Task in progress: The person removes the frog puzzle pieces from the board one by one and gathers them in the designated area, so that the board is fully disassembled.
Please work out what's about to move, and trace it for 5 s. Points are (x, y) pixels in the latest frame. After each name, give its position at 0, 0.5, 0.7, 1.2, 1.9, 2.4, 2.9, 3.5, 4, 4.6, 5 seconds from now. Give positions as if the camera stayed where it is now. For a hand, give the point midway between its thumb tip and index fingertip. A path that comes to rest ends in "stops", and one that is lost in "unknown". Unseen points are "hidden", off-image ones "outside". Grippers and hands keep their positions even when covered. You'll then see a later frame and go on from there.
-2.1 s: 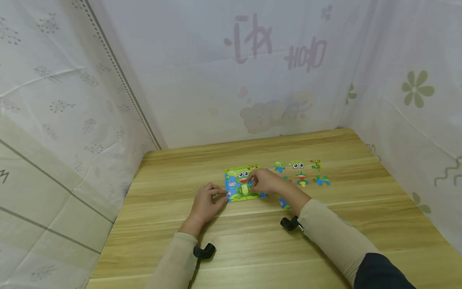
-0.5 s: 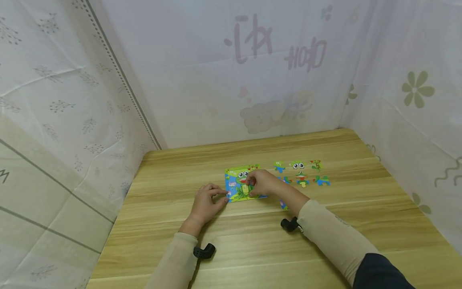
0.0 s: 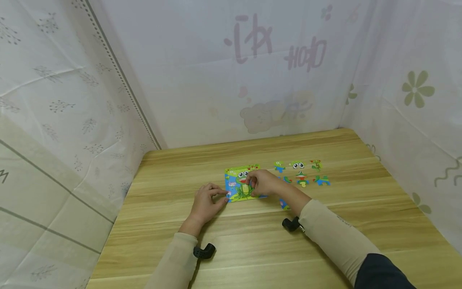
green frog belly puzzle piece: (245, 190) (245, 190) (245, 190) (245, 190) (258, 188) (277, 191) (297, 195) (308, 201) stops
right hand: (244, 193) (245, 191) (245, 190) (246, 190) (261, 190) (279, 191) (300, 196) (311, 202) stops

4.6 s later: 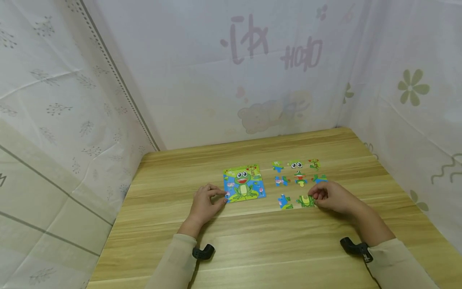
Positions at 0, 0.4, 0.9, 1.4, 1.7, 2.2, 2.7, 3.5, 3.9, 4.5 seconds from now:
right hand: (309, 200) (309, 200) (287, 190) (263, 191) (255, 191) (253, 192) (253, 191) (253, 189) (255, 188) (260, 186)

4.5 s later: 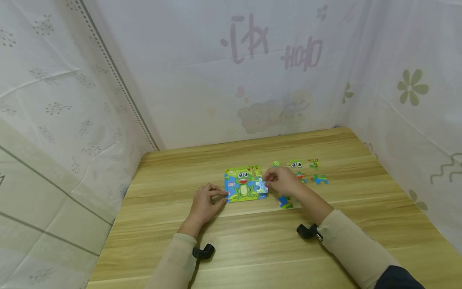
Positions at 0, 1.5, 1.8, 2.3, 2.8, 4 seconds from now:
blue corner puzzle piece with pink flower: (261, 187) (309, 188) (319, 193) (327, 197) stops
right hand: (261, 185) (310, 186) (320, 191) (327, 194) stops

